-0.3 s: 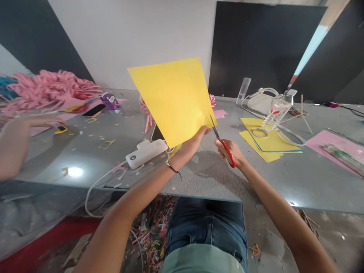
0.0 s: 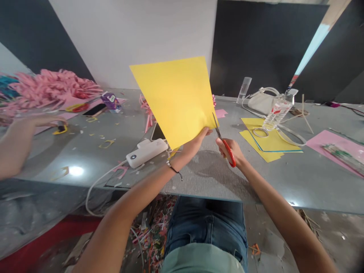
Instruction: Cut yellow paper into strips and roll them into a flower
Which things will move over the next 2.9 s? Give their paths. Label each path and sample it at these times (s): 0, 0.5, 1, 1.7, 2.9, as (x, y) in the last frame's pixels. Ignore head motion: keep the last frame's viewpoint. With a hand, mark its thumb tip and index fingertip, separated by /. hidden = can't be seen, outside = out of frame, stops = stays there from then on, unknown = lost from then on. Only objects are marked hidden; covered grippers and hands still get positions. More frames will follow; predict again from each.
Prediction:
yellow paper sheet: (175, 99) (175, 98) (176, 101) (178, 103) (187, 105)
left hand: (210, 128)/(212, 130) (209, 128)/(211, 129) (208, 128)/(210, 129) (208, 128)/(210, 130) (211, 133)/(213, 137)

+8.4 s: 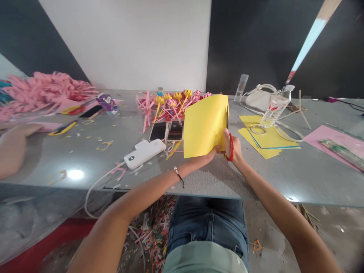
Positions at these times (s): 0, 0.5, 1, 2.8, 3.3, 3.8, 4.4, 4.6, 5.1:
yellow paper sheet: hidden hidden (207, 129) (210, 132) (211, 134) (210, 130) (246, 108) (244, 111) (239, 113)
red-handled scissors: (229, 133) (230, 133) (233, 130) hidden hidden (237, 124) (276, 115) (274, 116) (270, 115)
bunch of yellow paper strips: (176, 146) (176, 146) (176, 146) (176, 146) (176, 146) (176, 146) (176, 146) (176, 146) (186, 134)
yellow paper strip: hidden hidden hidden hidden hidden hidden (227, 140) (227, 141) (187, 134)

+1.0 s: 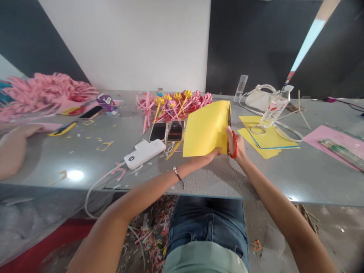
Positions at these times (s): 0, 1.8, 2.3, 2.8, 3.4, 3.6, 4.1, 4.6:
yellow paper sheet: (206, 129) (209, 132) (210, 134) (210, 130) (245, 108) (244, 111) (239, 113) (236, 114)
red-handled scissors: (232, 130) hidden hidden (237, 124) (275, 115) (273, 116) (269, 115) (267, 117)
bunch of yellow paper strips: (176, 146) (176, 146) (176, 146) (176, 146) (176, 146) (176, 146) (186, 135) (186, 135)
yellow paper strip: hidden hidden hidden hidden (227, 140) (226, 141) (187, 134) (189, 134)
left hand: (221, 149)/(217, 141) (223, 152)/(222, 153) (223, 152)/(222, 155) (223, 151)/(222, 153) (231, 153)/(233, 147) (229, 155)/(230, 149) (189, 152)/(185, 152) (197, 151)/(196, 145)

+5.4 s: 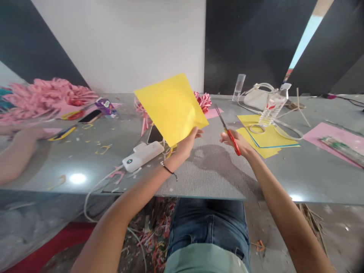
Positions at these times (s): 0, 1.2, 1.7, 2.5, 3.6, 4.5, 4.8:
yellow paper sheet: (172, 107) (171, 103) (170, 103) (169, 104) (169, 103) (175, 107) (182, 107)
red-handled scissors: (227, 131) (216, 139) stops
left hand: (198, 126)/(199, 128) (199, 128)/(204, 129) (199, 128)/(204, 130) (200, 127)/(205, 132) (198, 128)/(203, 129) (202, 129)/(205, 136) (208, 135)/(209, 139)
right hand: (222, 133)/(224, 139) (210, 139)/(220, 151) (210, 139)/(220, 149) (210, 138)/(220, 151) (208, 140)/(221, 150) (209, 139)/(214, 152) (210, 137)/(211, 150)

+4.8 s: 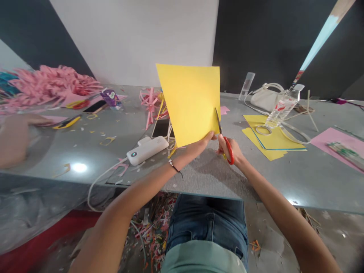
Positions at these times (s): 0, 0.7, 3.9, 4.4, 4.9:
yellow paper sheet: (191, 102) (187, 103) hidden (205, 114) (208, 117)
red-handled scissors: (222, 136) (222, 136) (229, 132) (231, 131) (234, 129)
right hand: (218, 135)/(218, 149) (216, 135)/(214, 148) (224, 130)/(224, 146) (226, 129)/(230, 146) (229, 127)/(233, 143)

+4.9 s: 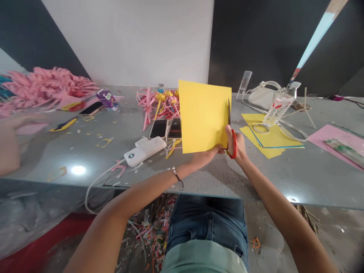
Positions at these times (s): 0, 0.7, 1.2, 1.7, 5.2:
yellow paper sheet: (205, 116) (207, 119) (208, 121) (210, 124) (242, 100)
red-handled scissors: (231, 128) (233, 127) (234, 126) (235, 125) (266, 117)
left hand: (222, 145)/(224, 151) (225, 147)/(226, 156) (226, 149)/(227, 156) (226, 150)/(227, 158) (205, 141)/(200, 137)
right hand: (226, 126)/(231, 142) (228, 125)/(234, 141) (229, 124)/(235, 140) (230, 123)/(237, 139) (245, 124)/(249, 120)

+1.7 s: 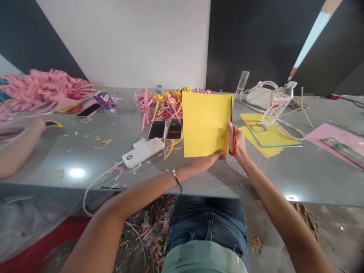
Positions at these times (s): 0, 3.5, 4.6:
yellow paper sheet: (207, 124) (238, 100) (245, 92)
red-handled scissors: (233, 125) (263, 116) (270, 114)
bunch of yellow paper strips: (175, 144) (178, 140) (205, 143)
left hand: (224, 150)/(225, 158) (203, 141)/(198, 138) (206, 146)/(209, 148)
right hand: (227, 123)/(234, 139) (242, 123)/(246, 120) (245, 120)/(249, 114)

